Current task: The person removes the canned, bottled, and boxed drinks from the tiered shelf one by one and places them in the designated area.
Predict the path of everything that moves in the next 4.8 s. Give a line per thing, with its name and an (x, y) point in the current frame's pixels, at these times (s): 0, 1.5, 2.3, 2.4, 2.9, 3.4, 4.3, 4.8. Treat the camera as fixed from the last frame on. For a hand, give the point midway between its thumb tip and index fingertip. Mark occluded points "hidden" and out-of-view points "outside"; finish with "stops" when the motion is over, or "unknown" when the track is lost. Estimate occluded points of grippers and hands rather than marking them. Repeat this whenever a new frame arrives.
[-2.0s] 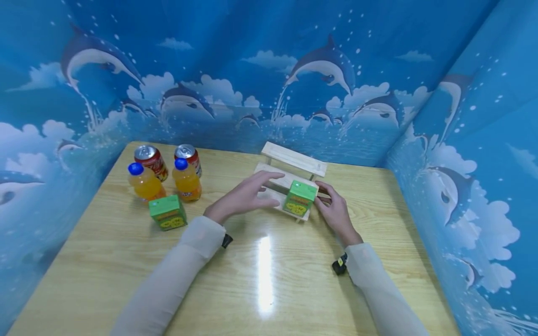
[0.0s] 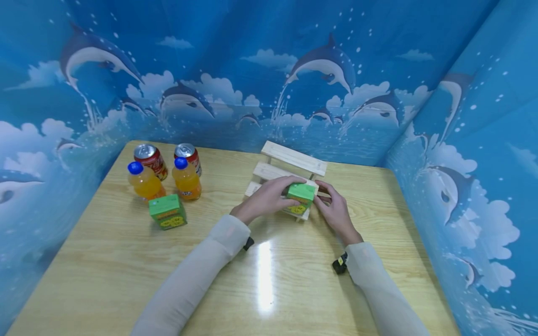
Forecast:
green drink carton: (298, 200) (256, 191) (235, 191) (232, 191) (225, 194) (221, 197) (217, 196) (217, 196)
left hand: (303, 193) (258, 184) (235, 184) (234, 184) (224, 186) (220, 190) (215, 189) (216, 186)

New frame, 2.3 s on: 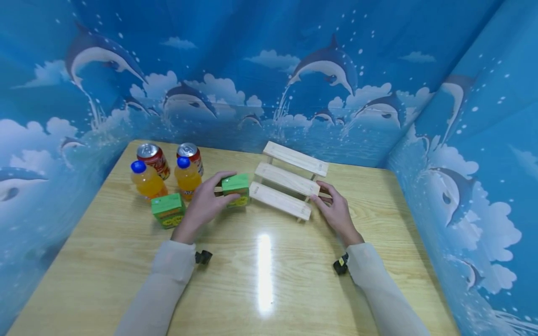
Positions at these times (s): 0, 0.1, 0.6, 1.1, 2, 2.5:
green drink carton: (236, 190) (234, 191) (226, 194) (223, 197) (219, 196) (218, 196)
left hand: (237, 183) (236, 184) (226, 186) (222, 189) (217, 189) (218, 186)

